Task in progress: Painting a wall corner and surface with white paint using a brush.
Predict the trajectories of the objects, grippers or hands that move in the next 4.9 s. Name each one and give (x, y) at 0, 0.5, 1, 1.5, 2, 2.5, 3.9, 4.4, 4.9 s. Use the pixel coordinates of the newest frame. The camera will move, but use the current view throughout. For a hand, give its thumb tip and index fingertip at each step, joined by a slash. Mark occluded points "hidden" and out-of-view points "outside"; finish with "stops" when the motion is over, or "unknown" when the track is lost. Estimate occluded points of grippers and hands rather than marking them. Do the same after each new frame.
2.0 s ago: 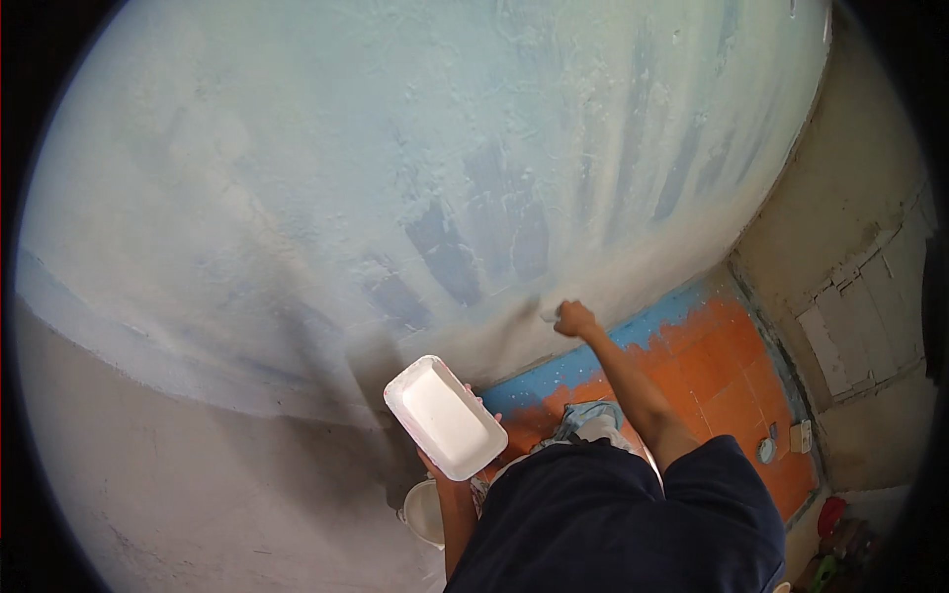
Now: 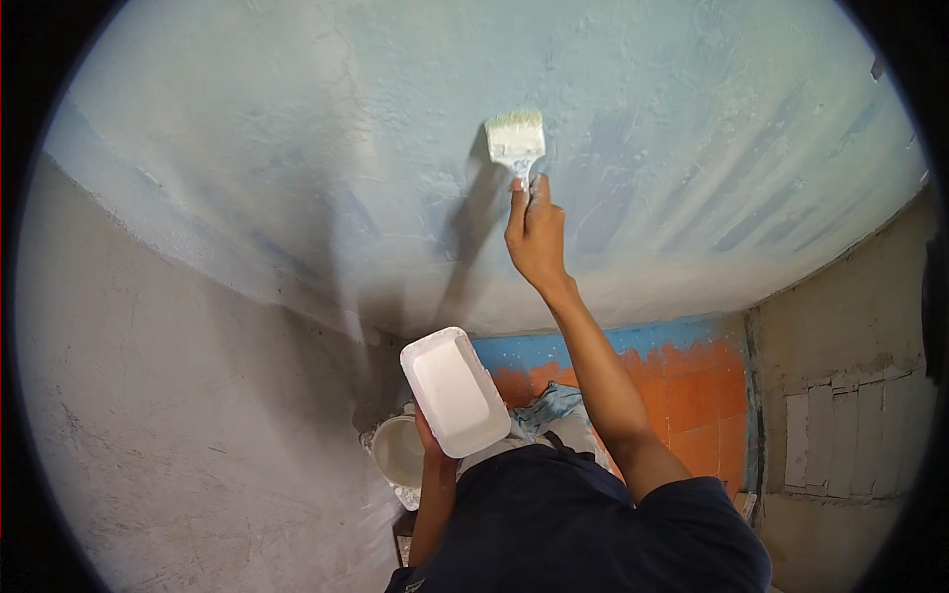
white rectangular paint tray: hidden hidden (449, 396) (448, 394) (451, 376) (447, 371) (427, 390) (436, 375) (440, 381)
paintbrush with blue handle: (519, 163) (526, 284) (525, 198) (517, 266) (525, 281) (528, 244) (508, 247) (522, 281) (520, 179)
right hand: (512, 199)/(520, 203) (516, 289)/(511, 299) (524, 224)/(516, 238) (516, 269)/(508, 289) (519, 288)/(522, 296) (526, 256)/(518, 273) (502, 251)/(493, 272) (515, 291)/(513, 301) (516, 208)/(505, 231)

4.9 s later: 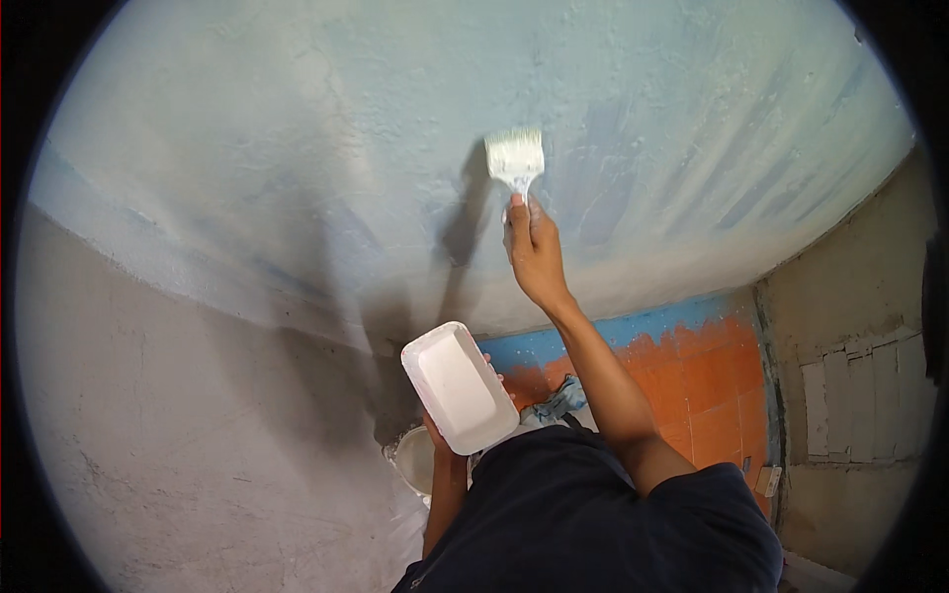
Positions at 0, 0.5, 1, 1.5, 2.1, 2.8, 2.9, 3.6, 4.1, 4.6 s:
white rectangular paint tray: (460, 388) (461, 384) (476, 380) (479, 382) (476, 388) (465, 406) (474, 400) (494, 388) (488, 398) (471, 402)
paintbrush with blue handle: (517, 178) (528, 225) (545, 299) (555, 147) (551, 175) (534, 221) (552, 172) (549, 190) (549, 297) (535, 136)
left hand: (422, 400)/(459, 353) (425, 385)/(463, 349) (440, 386)/(474, 348) (442, 392)/(480, 349) (440, 406)/(479, 355) (429, 417)/(467, 368) (435, 409)/(473, 363) (451, 389)/(490, 353) (446, 404)/(480, 370) (433, 406)/(469, 368)
right hand: (517, 207)/(508, 232) (529, 230)/(522, 252) (540, 296)/(537, 305) (559, 180)/(559, 193) (551, 193)/(547, 216) (538, 229)/(534, 255) (551, 192)/(544, 226) (553, 196)/(545, 231) (547, 290)/(549, 305) (533, 168)/(520, 195)

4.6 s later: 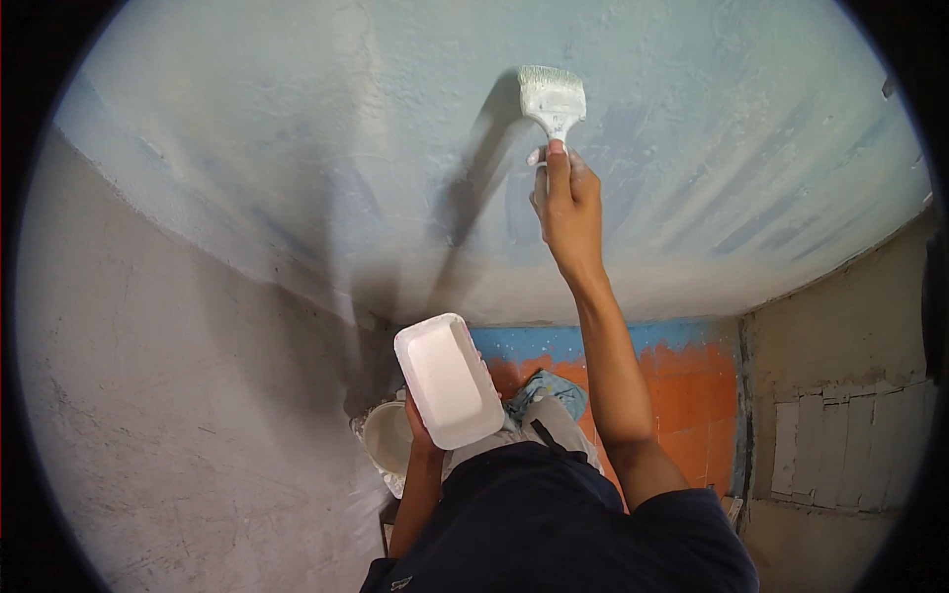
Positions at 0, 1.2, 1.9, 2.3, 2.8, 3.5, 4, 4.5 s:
white rectangular paint tray: (449, 381) (522, 383) (468, 395) (451, 387) (472, 388) (501, 388) (569, 387) (647, 413)
paintbrush with blue handle: (556, 126) (605, 290) (540, 241) (528, 245) (524, 234) (614, 334) (675, 373) (726, 386)
left hand: (411, 379)/(452, 347) (451, 391)/(490, 364) (425, 389)/(463, 361) (407, 386)/(447, 354) unknown
right hand: (549, 156)/(531, 181) (563, 288)/(557, 300) (540, 252)/(534, 268) (527, 247)/(522, 264) (521, 251)/(512, 257) (622, 350)/(605, 364) (695, 391)/(680, 377) (735, 409)/(738, 391)

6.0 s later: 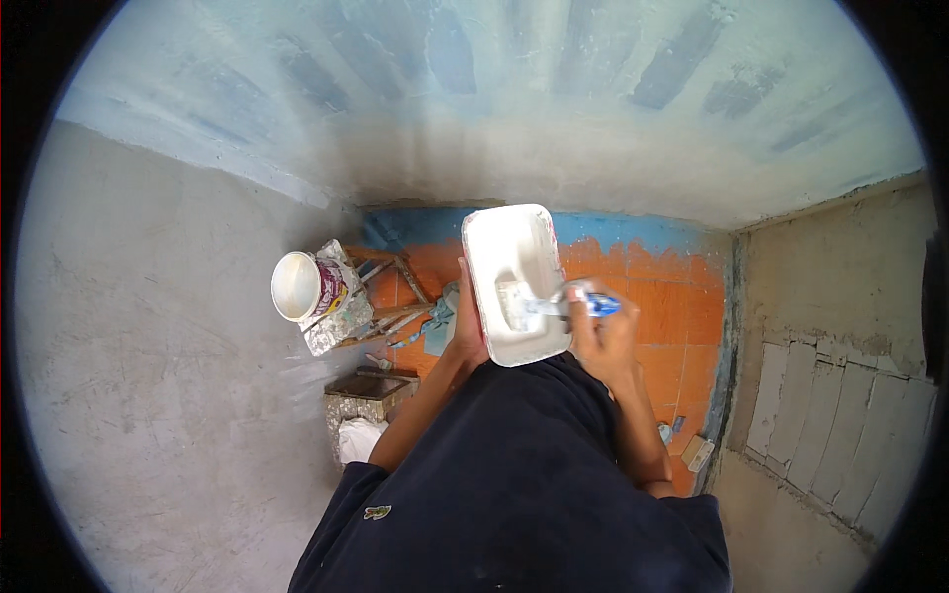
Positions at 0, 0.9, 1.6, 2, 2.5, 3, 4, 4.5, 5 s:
white rectangular paint tray: (516, 285) (531, 281) (522, 285) (528, 292) (534, 298) (523, 297) hidden hidden hidden
paintbrush with blue handle: (549, 307) (554, 304) (604, 302) (578, 306) (547, 321) (564, 311) (506, 328) (484, 300) (374, 275)
left hand: (464, 256)/(526, 241) (481, 254)/(530, 251) (473, 258)/(522, 249) (482, 262)/(531, 254) (486, 266)/(536, 262) (479, 272)/(522, 264) unknown
right hand: (575, 294)/(569, 298) (582, 293)/(574, 294) (648, 304)/(629, 301) (628, 316)/(612, 312) (579, 318)/(567, 318) (602, 302)/(585, 306) (525, 325)/(517, 316) (510, 294)/(497, 296) (394, 271)/(387, 265)

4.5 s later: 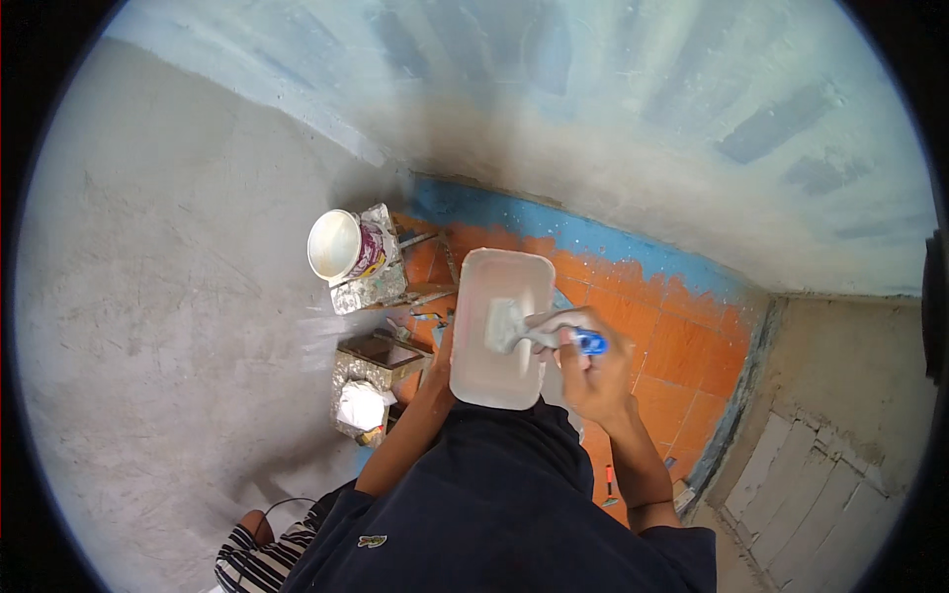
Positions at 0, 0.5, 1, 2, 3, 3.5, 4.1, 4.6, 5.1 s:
paintbrush with blue handle: (531, 331) (423, 274) (312, 249) (278, 254) (265, 263) (300, 271) (281, 285) (316, 268) (310, 273)
right hand: (559, 332)/(544, 330) (445, 277)/(439, 267) (326, 247)/(325, 242) (288, 244)/(286, 243) (272, 246)/(271, 252) (313, 230)/(313, 249) (285, 258)/(291, 275) (357, 232)/(329, 258) (334, 239)/(330, 271)

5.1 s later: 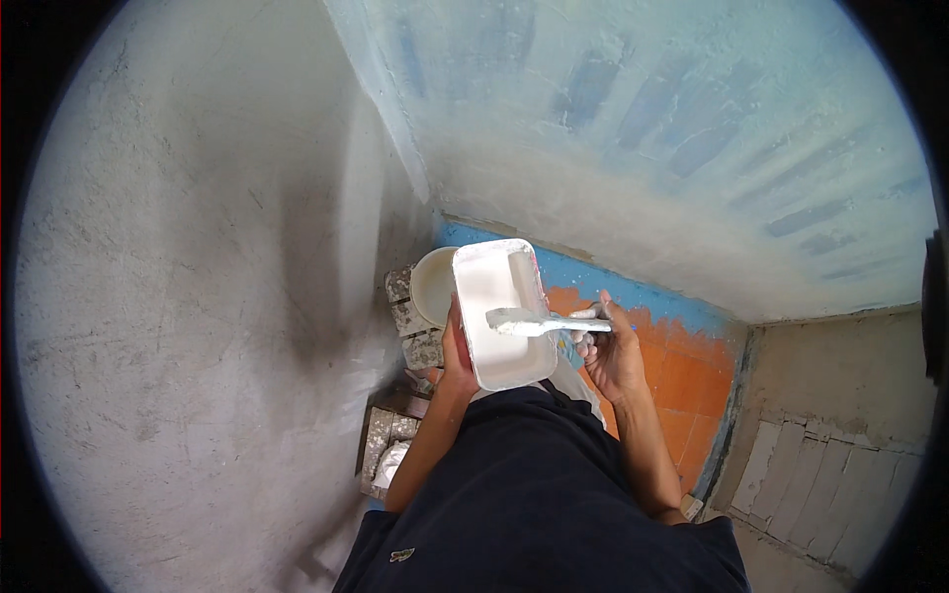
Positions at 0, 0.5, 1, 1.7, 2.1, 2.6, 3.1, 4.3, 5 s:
white rectangular paint tray: (504, 314) (497, 306) (475, 274) (444, 267) (437, 257) (439, 236) (461, 230) (485, 224) (467, 242)
paintbrush with blue handle: (546, 322) (541, 304) (568, 230) (566, 136) (566, 126) (579, 73) (559, 140) (581, 139) (547, 152)
left hand: (452, 301)/(485, 284) (447, 296)/(480, 279) (437, 270)/(464, 250) (414, 268)/(435, 249) (408, 260)/(429, 241) (407, 229)/(436, 213) (433, 225)/(465, 206) (459, 223)/(483, 208) (463, 241)/(474, 222)
right hand: (611, 287)/(584, 320) (610, 286)/(578, 310) (607, 263)/(587, 241) (559, 145)/(554, 149) (558, 136)/(556, 142) (572, 87)/(557, 96) (554, 140)/(543, 149) (574, 145)/(564, 150) (537, 156)/(529, 163)

